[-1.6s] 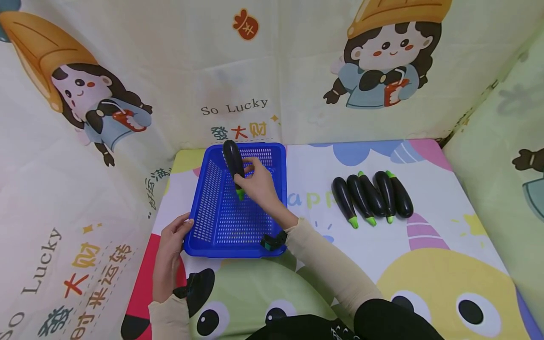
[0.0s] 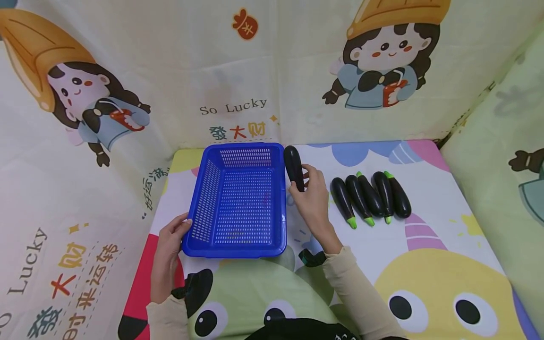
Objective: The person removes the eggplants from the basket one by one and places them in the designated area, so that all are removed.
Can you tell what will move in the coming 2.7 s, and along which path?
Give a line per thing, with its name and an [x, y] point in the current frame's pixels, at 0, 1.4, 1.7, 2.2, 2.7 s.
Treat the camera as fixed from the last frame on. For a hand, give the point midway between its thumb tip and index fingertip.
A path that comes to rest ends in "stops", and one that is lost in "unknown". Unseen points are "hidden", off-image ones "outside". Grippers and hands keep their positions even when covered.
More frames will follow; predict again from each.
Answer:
dark purple eggplant: [294, 170] [324, 195] stops
right hand: [298, 174] [328, 199] [331, 199] stops

